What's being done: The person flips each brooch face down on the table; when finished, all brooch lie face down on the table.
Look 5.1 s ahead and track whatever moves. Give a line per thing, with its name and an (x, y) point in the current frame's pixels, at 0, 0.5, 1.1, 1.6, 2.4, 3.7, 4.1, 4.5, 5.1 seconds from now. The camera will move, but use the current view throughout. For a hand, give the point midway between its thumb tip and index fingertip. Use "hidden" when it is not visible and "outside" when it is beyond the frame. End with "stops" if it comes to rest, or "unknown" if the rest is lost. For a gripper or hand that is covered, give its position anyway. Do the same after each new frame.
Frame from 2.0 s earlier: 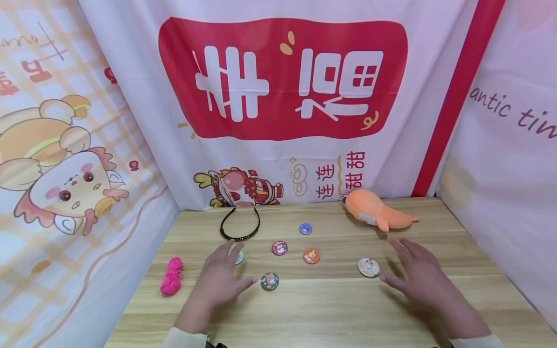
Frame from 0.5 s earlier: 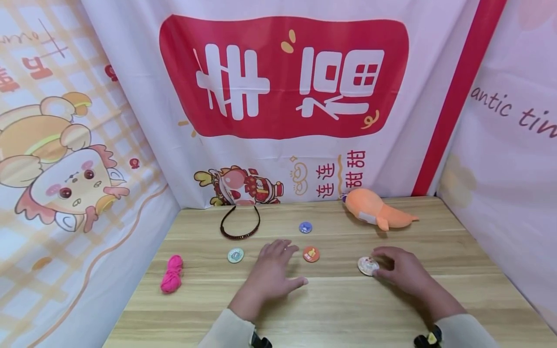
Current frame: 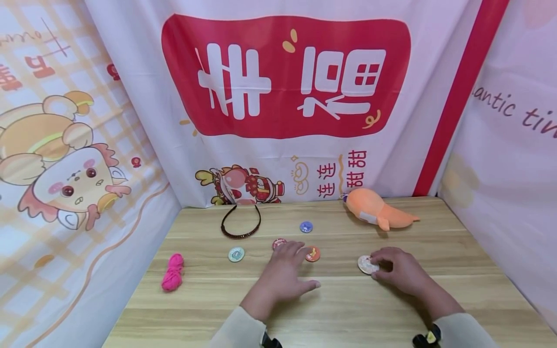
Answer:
left hand: (311, 264) (326, 266) (348, 266) (355, 267) (360, 268) (359, 257) (356, 257) (361, 261) (363, 265)
right hand: (365, 268) (365, 270) (365, 268) (365, 269) (366, 268) (368, 253) (366, 259) (367, 260) (369, 263)

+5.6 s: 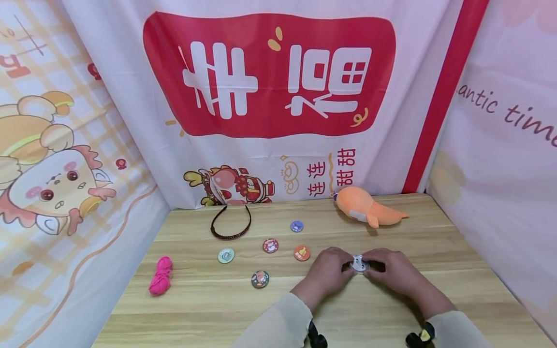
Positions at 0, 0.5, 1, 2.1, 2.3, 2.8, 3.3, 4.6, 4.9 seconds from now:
orange round brooch: (302, 253) (302, 253) hidden (322, 261) (331, 264) stops
left hand: (351, 264) (350, 264) (311, 249) (322, 262) (328, 265) (326, 266) (327, 265) (321, 255) (324, 259)

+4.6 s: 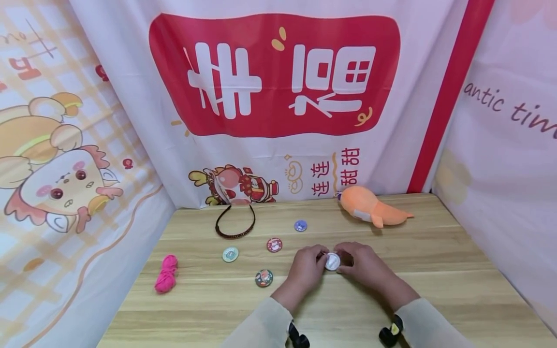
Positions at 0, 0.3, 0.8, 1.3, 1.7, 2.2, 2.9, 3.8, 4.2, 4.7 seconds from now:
small blue round brooch: (300, 225) (300, 225) (300, 225) (300, 225) (300, 225) (300, 225) (302, 225) (305, 227) (309, 237) (309, 251)
left hand: (325, 254) (328, 258) (329, 261) (328, 264) (328, 265) (305, 232) (298, 225) (301, 227) (305, 237) (307, 252)

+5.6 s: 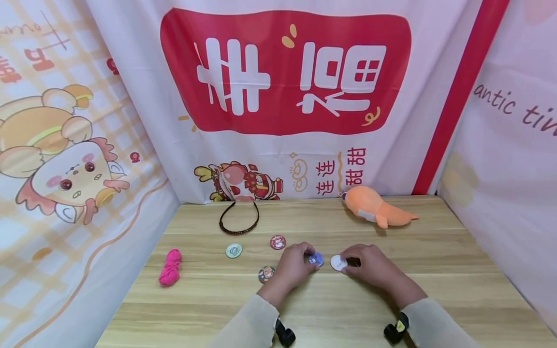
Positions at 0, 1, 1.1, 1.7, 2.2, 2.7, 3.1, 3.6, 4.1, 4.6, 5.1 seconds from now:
right hand: (336, 262) (333, 261) (328, 261) (315, 263) (315, 257) (313, 257) (312, 258) stops

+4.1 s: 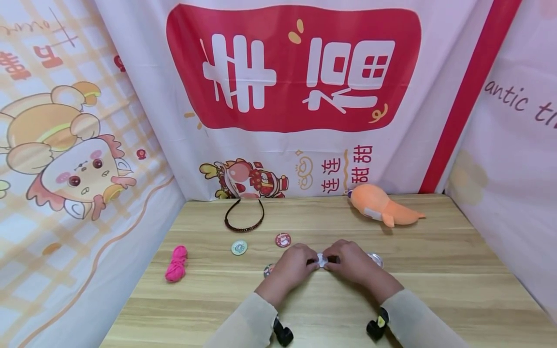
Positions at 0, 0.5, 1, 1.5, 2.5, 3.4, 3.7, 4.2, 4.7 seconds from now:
red and white round brooch: (283, 240) (283, 240) (283, 240) (283, 239) (294, 250) (299, 256) (299, 256) (299, 258) (300, 251)
left hand: (315, 263) (316, 262) (312, 258) (281, 237) (291, 252) (295, 258) (295, 258) (295, 257) (294, 250)
right hand: (318, 260) (319, 260) (317, 260) (317, 261) (318, 261) (316, 259) (304, 258) (296, 259) (299, 249)

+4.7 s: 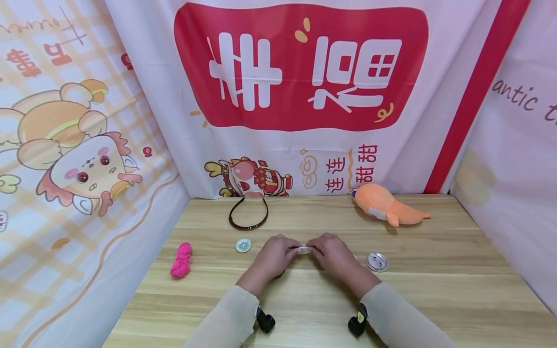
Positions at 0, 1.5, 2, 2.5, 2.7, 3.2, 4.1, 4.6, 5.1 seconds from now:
red and white round brooch: (304, 249) (303, 260) stops
dark green patterned round brooch: (276, 270) (276, 270) (276, 270) (276, 270) (276, 270) (276, 270) (276, 269) (278, 254) (278, 255)
left hand: (298, 248) (298, 259) (296, 260) (295, 257) (288, 255) (274, 266) (276, 267) (277, 254) (277, 255)
right hand: (303, 247) (301, 260) (301, 261) (301, 261) (300, 261) (300, 261) (301, 261) (301, 261) (294, 257)

